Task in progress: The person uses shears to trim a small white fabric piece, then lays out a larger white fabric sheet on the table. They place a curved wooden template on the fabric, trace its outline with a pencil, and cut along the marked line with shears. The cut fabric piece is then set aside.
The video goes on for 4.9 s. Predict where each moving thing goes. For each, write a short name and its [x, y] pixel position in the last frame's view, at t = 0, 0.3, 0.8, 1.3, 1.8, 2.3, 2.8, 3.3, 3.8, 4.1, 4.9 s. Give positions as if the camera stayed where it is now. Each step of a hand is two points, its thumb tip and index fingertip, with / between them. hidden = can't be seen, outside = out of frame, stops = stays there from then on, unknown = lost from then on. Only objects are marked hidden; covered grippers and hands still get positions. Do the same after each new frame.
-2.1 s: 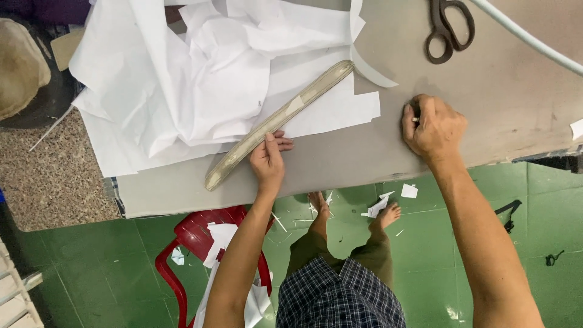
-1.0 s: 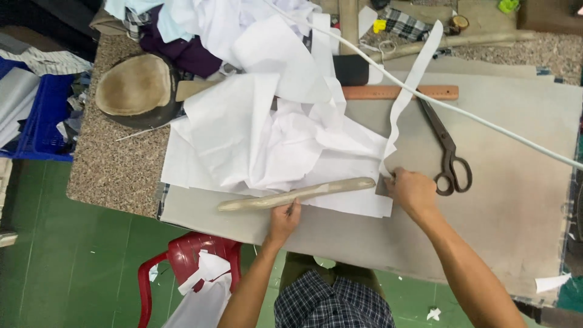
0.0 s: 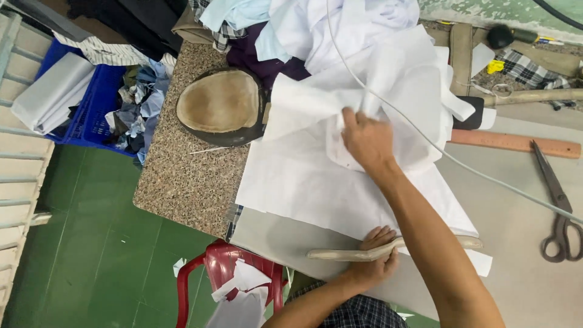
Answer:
curved wooden template: [394, 246] [394, 249] [308, 212] [380, 241] [333, 180] [332, 208] [444, 193] [429, 212] [431, 214] [429, 214] [426, 255]
large white fabric sheet: [351, 150] [361, 153] [364, 156] [439, 162] [426, 143] [421, 150] [422, 142] [404, 151] [402, 150] [397, 147] [387, 154]
left hand: [395, 250]/[397, 234] [396, 251]/[401, 244] [313, 216]/[319, 218] [364, 232]/[365, 237] [342, 182]/[343, 173] [312, 216]/[302, 235] [396, 206]/[382, 204] [341, 238]/[332, 207] [354, 222]/[342, 198] [345, 214]/[331, 199] [409, 270]/[425, 241]
right hand: [353, 132]/[349, 119] [363, 183]/[377, 162] [454, 220]/[461, 207] [499, 208]/[522, 197] [450, 209]/[458, 209] [474, 245]/[475, 240] [455, 245]/[455, 240] [436, 211]/[438, 203] [432, 216]/[442, 207] [432, 218]/[441, 211] [490, 295]/[479, 292]

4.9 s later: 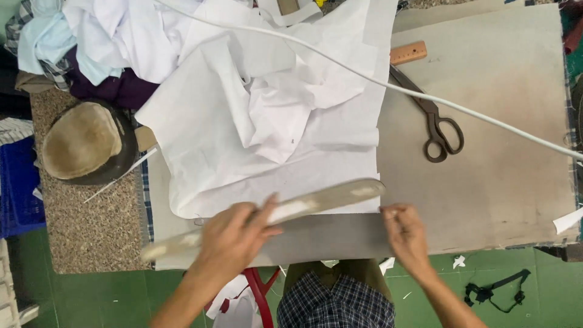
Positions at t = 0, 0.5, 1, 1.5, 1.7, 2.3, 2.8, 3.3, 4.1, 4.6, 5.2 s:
curved wooden template: [269, 215] [297, 205] [297, 208] [297, 208] [296, 210] [294, 204] stops
short yellow pencil: hidden [413, 206] [386, 184] [377, 189] [381, 204] [382, 205] [382, 205] [409, 201] [359, 193] [373, 201] [360, 226]
left hand: [279, 232]/[272, 201] [315, 213]/[319, 196] [365, 234]/[352, 204] [313, 228]/[298, 209] [273, 219]/[261, 202] [260, 213]/[260, 210] [254, 208]/[262, 204] [354, 246]/[344, 217] [374, 235]/[362, 208] [376, 234]/[369, 210] [343, 202]/[367, 205]
right hand: [386, 216]/[380, 216] [409, 206]/[405, 198] [386, 194]/[380, 186] [373, 207]/[371, 195] [373, 216]/[372, 203] [376, 214]/[375, 206] [376, 212]/[374, 204] [409, 201]/[402, 198] [354, 193]/[352, 190] [372, 204]/[372, 202] [360, 228]/[357, 221]

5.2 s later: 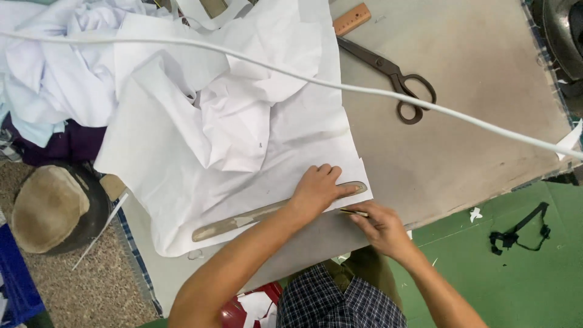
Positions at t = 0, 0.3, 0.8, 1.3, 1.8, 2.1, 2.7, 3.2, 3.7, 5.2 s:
curved wooden template: [278, 210] [283, 199] [278, 208] [277, 205] [276, 196] stops
short yellow pencil: [353, 212] [331, 209] [415, 191] [379, 205] [382, 200] [374, 165] [342, 169] [369, 173] [333, 199] [383, 172]
left hand: [331, 192]/[357, 187] [334, 188]/[356, 191] [329, 198]/[356, 189] [355, 213]/[333, 185] [360, 208]/[336, 176] [358, 203]/[339, 179] [361, 204]/[342, 179] [357, 201]/[346, 177] [321, 179]/[345, 172] [322, 176]/[347, 174]
right hand: [354, 214]/[349, 207] [327, 211]/[324, 205] [405, 191]/[404, 186] [375, 205]/[376, 199] [380, 200]/[378, 193] [369, 162]/[365, 160] [335, 166]/[332, 163] [369, 176]/[368, 174] [330, 198]/[325, 192] [387, 166]/[385, 163]

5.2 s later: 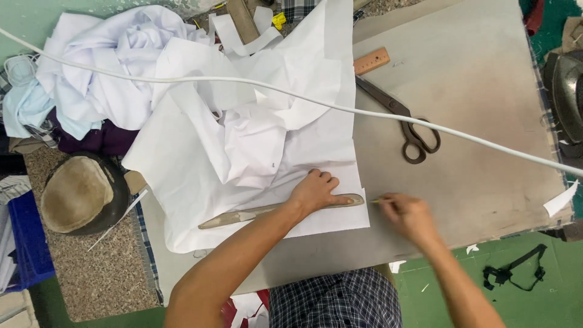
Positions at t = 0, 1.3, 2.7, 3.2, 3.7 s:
curved wooden template: [281, 209] [212, 28] [271, 21] stops
large metal shears: [400, 112] [400, 112] [403, 118] [433, 160] [435, 196]
short yellow pencil: [383, 201] [415, 148] [248, 22] stops
left hand: [325, 200]/[348, 201] [194, 38]/[197, 48] [299, 203]/[263, 200] [391, 228]/[358, 223] [383, 229]/[347, 229]
right hand: [385, 201]/[384, 198] [422, 167]/[416, 159] [429, 150]/[427, 120] [477, 173]/[460, 163] [471, 197]/[468, 203]

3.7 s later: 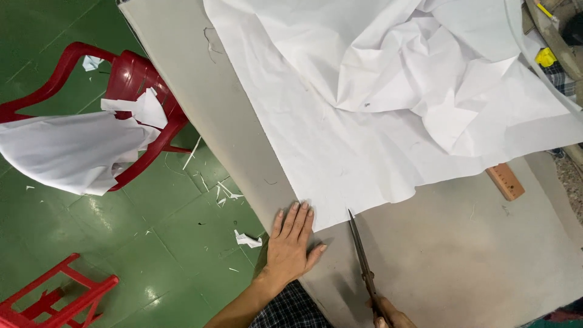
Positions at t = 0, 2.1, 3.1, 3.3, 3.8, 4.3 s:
large white fabric sheet: [383, 91] [383, 91] [383, 91] [383, 91] [383, 91] [392, 42]
large metal shears: [368, 278] [236, 256] [269, 223] [278, 219] [273, 240] [397, 289]
left hand: [326, 245]/[312, 209] [301, 173]/[322, 153] [300, 175]/[321, 155] [300, 175]/[321, 155] [298, 176]/[324, 147] [353, 56]/[410, 26]
right hand: [377, 308]/[366, 305] [205, 273]/[210, 265] [235, 230]/[233, 220] [244, 228]/[248, 214] [242, 255]/[247, 239] [363, 289]/[363, 288]

